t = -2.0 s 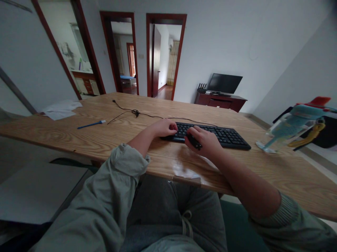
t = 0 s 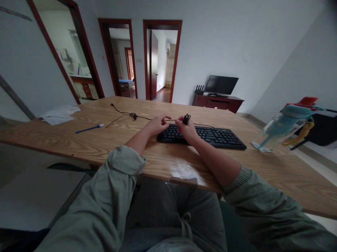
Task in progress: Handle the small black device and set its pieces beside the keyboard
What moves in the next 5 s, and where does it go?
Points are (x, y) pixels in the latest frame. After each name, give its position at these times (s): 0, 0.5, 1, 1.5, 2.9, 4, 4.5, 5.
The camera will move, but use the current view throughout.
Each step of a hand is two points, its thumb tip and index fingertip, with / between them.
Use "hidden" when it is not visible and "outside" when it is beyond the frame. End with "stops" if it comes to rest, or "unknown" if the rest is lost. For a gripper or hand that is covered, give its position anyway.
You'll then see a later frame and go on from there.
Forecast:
small black stick-shaped device: (186, 120) (190, 118) (191, 119) (183, 119) (184, 121) (216, 120) (203, 129) (193, 132)
left hand: (168, 126)/(171, 120) (170, 133)/(172, 129) (171, 135)/(171, 130) (170, 135)/(171, 129) (169, 134)/(171, 129) (176, 135)/(175, 134) (181, 136)/(179, 135) (177, 138)/(176, 138)
right hand: (175, 120)/(176, 123) (179, 117)/(181, 120) (180, 117)/(182, 120) (175, 124)/(176, 124) (178, 123)/(179, 125) (207, 118)/(204, 123) (192, 132)/(189, 130) (185, 134)/(183, 130)

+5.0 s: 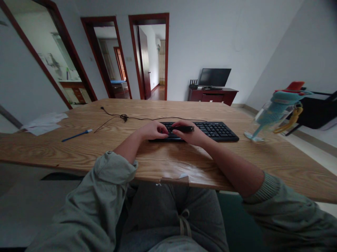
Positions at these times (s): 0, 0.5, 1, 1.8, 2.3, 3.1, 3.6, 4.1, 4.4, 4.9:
small black stick-shaped device: (183, 129) (185, 128) (185, 129) (186, 128) (185, 131) (164, 127) (172, 121) (169, 122) (170, 117) (161, 121)
left hand: (168, 137)/(168, 136) (166, 137)/(167, 137) (166, 137)/(168, 137) (165, 137)/(168, 136) (164, 137)/(168, 138) (166, 136)/(168, 133) (166, 134)/(167, 134) (168, 134)/(169, 132) (167, 134)/(167, 133) (161, 130)/(162, 129)
right hand: (175, 132)/(172, 128) (175, 131)/(174, 129) (176, 134)/(174, 131) (177, 131)/(176, 129) (177, 134)/(175, 131) (160, 132)/(162, 127) (163, 128)/(172, 130) (162, 126)/(165, 128) (161, 121)/(163, 127) (156, 125)/(156, 127)

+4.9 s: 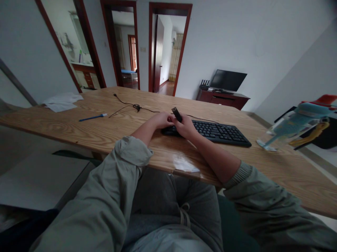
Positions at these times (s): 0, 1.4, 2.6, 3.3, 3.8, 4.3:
small black stick-shaped device: (177, 115) (214, 105) (216, 115) (219, 116) (237, 123) (216, 113)
thin flat black device cover: hidden hidden (207, 159) (177, 111) (171, 112) (185, 120)
black wired keyboard: (206, 131) (206, 131) (206, 131) (206, 131) (205, 130) (185, 125)
left hand: (173, 124)/(175, 124) (180, 123)/(183, 121) (208, 154)/(208, 155) (180, 116)/(182, 111) (172, 115)/(173, 112) (190, 123)/(194, 121)
right hand: (172, 118)/(171, 121) (206, 100)/(202, 111) (213, 119)/(214, 120) (218, 121)/(218, 120) (233, 130)/(235, 132) (210, 118)/(207, 117)

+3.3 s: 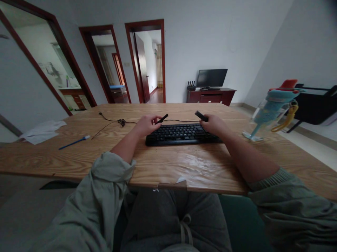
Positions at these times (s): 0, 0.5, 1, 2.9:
small black stick-shaped device: (202, 117) (221, 119) (195, 115) (227, 121)
thin flat black device cover: (162, 119) (156, 121) (172, 126) (237, 138)
black wired keyboard: (186, 134) (189, 134) (166, 134) (184, 128)
left hand: (161, 125)/(163, 120) (155, 125)/(155, 122) (172, 130)/(176, 127) (163, 137)/(159, 122)
right hand: (201, 122)/(202, 120) (219, 127)/(222, 128) (191, 121)/(189, 120) (221, 127)/(226, 127)

